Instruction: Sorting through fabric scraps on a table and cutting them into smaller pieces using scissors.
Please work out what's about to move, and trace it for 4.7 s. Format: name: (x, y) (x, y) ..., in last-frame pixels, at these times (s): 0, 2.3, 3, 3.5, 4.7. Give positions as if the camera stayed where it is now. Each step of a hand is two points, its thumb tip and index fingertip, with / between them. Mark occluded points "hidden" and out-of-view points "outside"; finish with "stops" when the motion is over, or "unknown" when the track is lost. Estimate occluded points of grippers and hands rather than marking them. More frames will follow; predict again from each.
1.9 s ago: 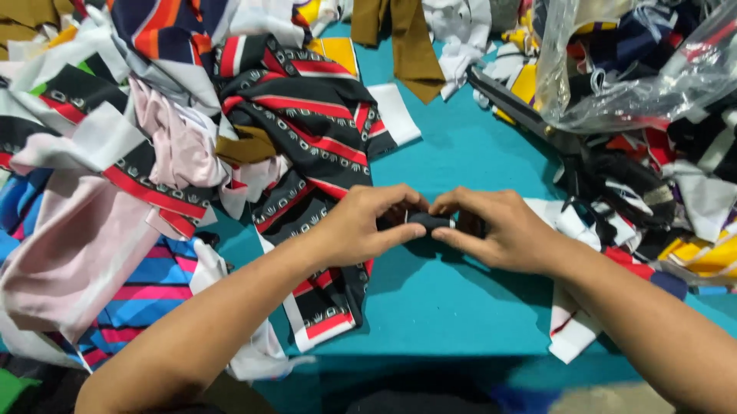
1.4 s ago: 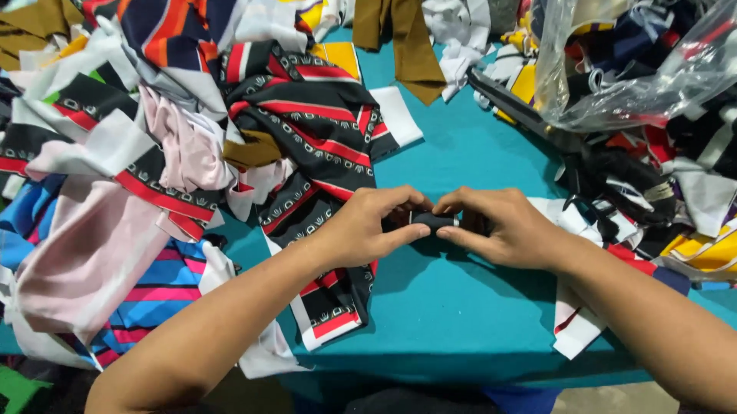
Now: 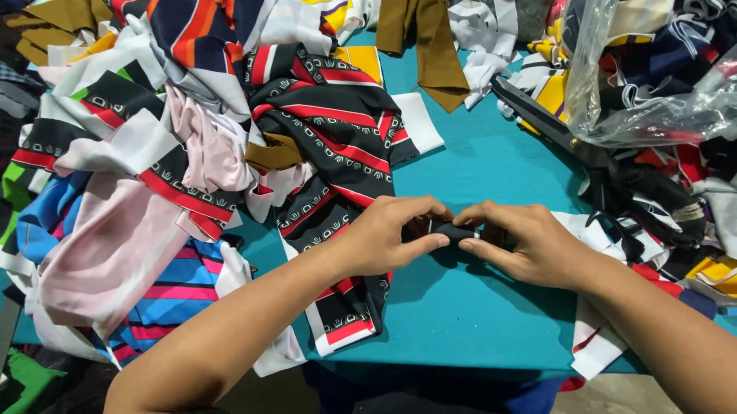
clear plastic bag of fabric pieces: (659, 78) (675, 87) (702, 88) stops
left hand: (445, 235)/(453, 218) (640, 121)/(615, 125) (525, 189)/(512, 185) (533, 190)/(499, 188) (529, 189)/(528, 190)

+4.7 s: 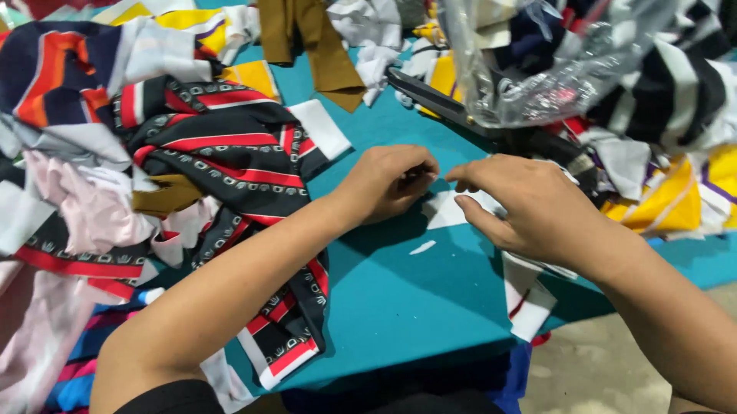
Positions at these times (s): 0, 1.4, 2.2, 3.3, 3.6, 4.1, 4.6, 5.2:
red, black and white fabric strip: (525, 287) (610, 256) (481, 256) (319, 178) (282, 211) (330, 188) (346, 197) (323, 212)
left hand: (434, 176)/(432, 176) (547, 261)/(581, 234) (413, 209)/(441, 202) (362, 203)/(370, 193) (332, 178)/(355, 158) (396, 244)/(399, 188) (359, 189)/(353, 168) (365, 205)/(379, 207)
right hand: (464, 193)/(450, 180) (586, 227)/(590, 234) (480, 279)/(483, 213) (411, 186)/(388, 182) (403, 219)/(381, 206) (390, 213)/(382, 183) (401, 210)/(393, 185) (389, 207)/(386, 167)

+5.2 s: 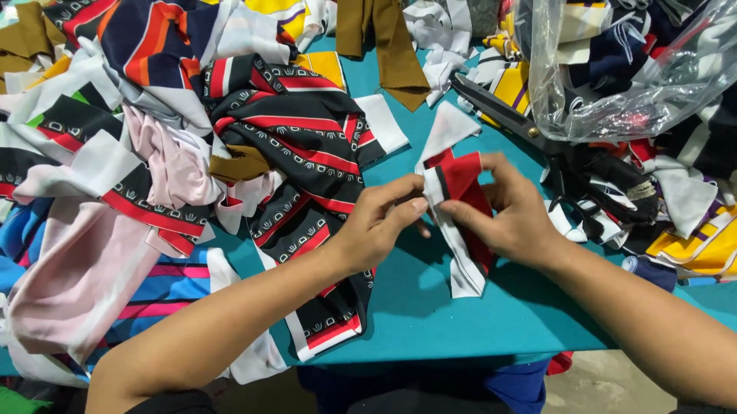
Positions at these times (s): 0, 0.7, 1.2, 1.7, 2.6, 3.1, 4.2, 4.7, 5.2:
red, black and white fabric strip: (457, 190) (440, 179) (413, 178) (389, 178) (429, 199) (432, 179) (473, 157) (471, 155) (457, 152)
left hand: (429, 201)/(440, 205) (411, 171)/(412, 166) (381, 141)/(365, 130) (302, 103)/(302, 100) (391, 182)/(396, 179) (397, 172)/(409, 156) (487, 146)/(495, 112) (485, 152)/(485, 106) (405, 175)/(375, 182)
right hand: (447, 207)/(450, 168) (444, 205)/(452, 194) (430, 225)/(430, 218) (464, 216)/(442, 201) (451, 205)/(439, 199) (471, 176)/(468, 161) (484, 160)/(486, 133) (486, 146)/(491, 137) (529, 120)/(525, 120)

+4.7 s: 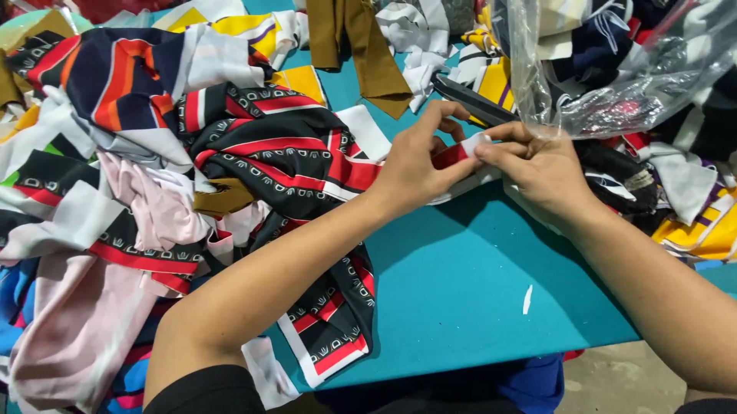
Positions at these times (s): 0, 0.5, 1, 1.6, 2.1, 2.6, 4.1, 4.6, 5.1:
red, black and white fabric strip: (458, 159) (444, 160) (434, 188) (434, 194) (445, 190) (454, 182) (448, 191) (442, 185) (423, 195)
left hand: (472, 156)/(467, 109) (392, 192)/(363, 202) (338, 236)/(345, 240) (356, 249)/(355, 204) (283, 264)/(301, 207) (399, 237)/(419, 205) (368, 229)/(361, 226) (363, 233)/(363, 198) (368, 215)/(373, 210)
right hand: (473, 149)/(477, 137) (514, 117)/(510, 117) (521, 127)/(522, 117) (523, 135)/(515, 118) (512, 140)/(509, 119) (519, 132)/(516, 131) (541, 120)/(540, 118) (537, 123)/(540, 120) (478, 161)/(474, 153)

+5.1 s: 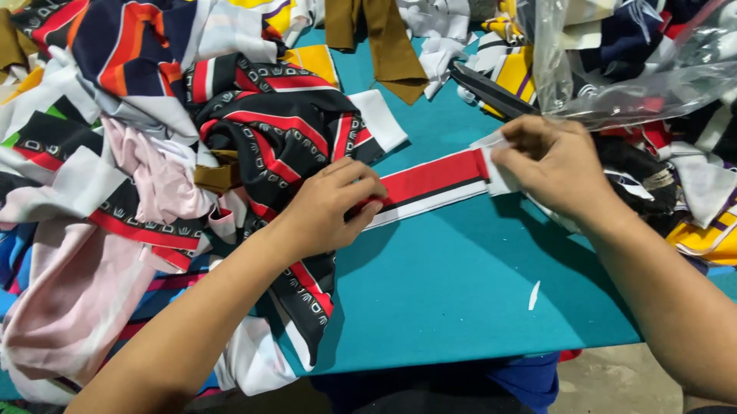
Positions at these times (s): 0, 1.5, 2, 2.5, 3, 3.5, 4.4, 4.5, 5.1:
red, black and white fabric strip: (435, 184) (411, 190) (413, 191) (413, 192) (409, 189) (438, 189) (427, 208) stops
left hand: (378, 201)/(384, 195) (386, 229)/(386, 206) (382, 203)/(392, 196) (392, 189)/(393, 188) (375, 168)/(377, 169) (396, 216)/(403, 209) (398, 220)/(402, 217) (400, 219)/(404, 216) (396, 217)/(396, 218)
right hand: (494, 152)/(491, 144) (452, 168)/(463, 158) (447, 177)/(450, 178) (445, 178)/(445, 179) (454, 174)/(451, 174) (472, 150)/(471, 147) (439, 194)/(432, 186) (451, 176)/(452, 174) (464, 216)/(414, 179)

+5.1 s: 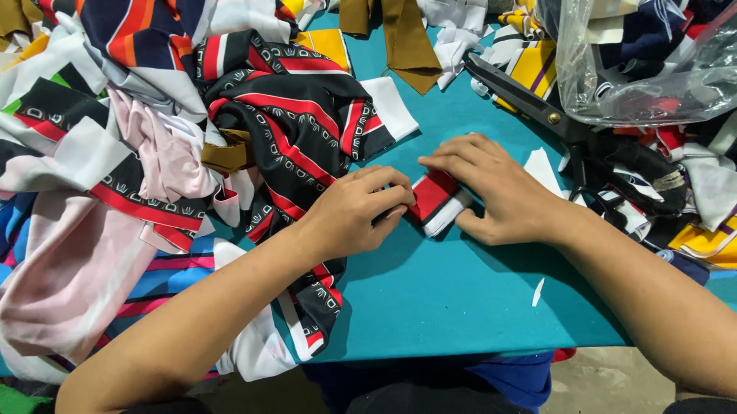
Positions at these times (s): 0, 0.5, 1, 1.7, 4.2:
red, black and white fabric strip: (438, 201) (439, 199) (435, 199) (421, 202) hidden
left hand: (405, 206)/(404, 208) (413, 211)/(410, 206) (413, 211)/(408, 208) (406, 211)/(418, 185) (411, 207)/(414, 202)
right hand: (474, 208)/(425, 169) (471, 155)/(469, 156) (445, 184)/(449, 184) (427, 218)/(422, 205) (634, 17)/outside

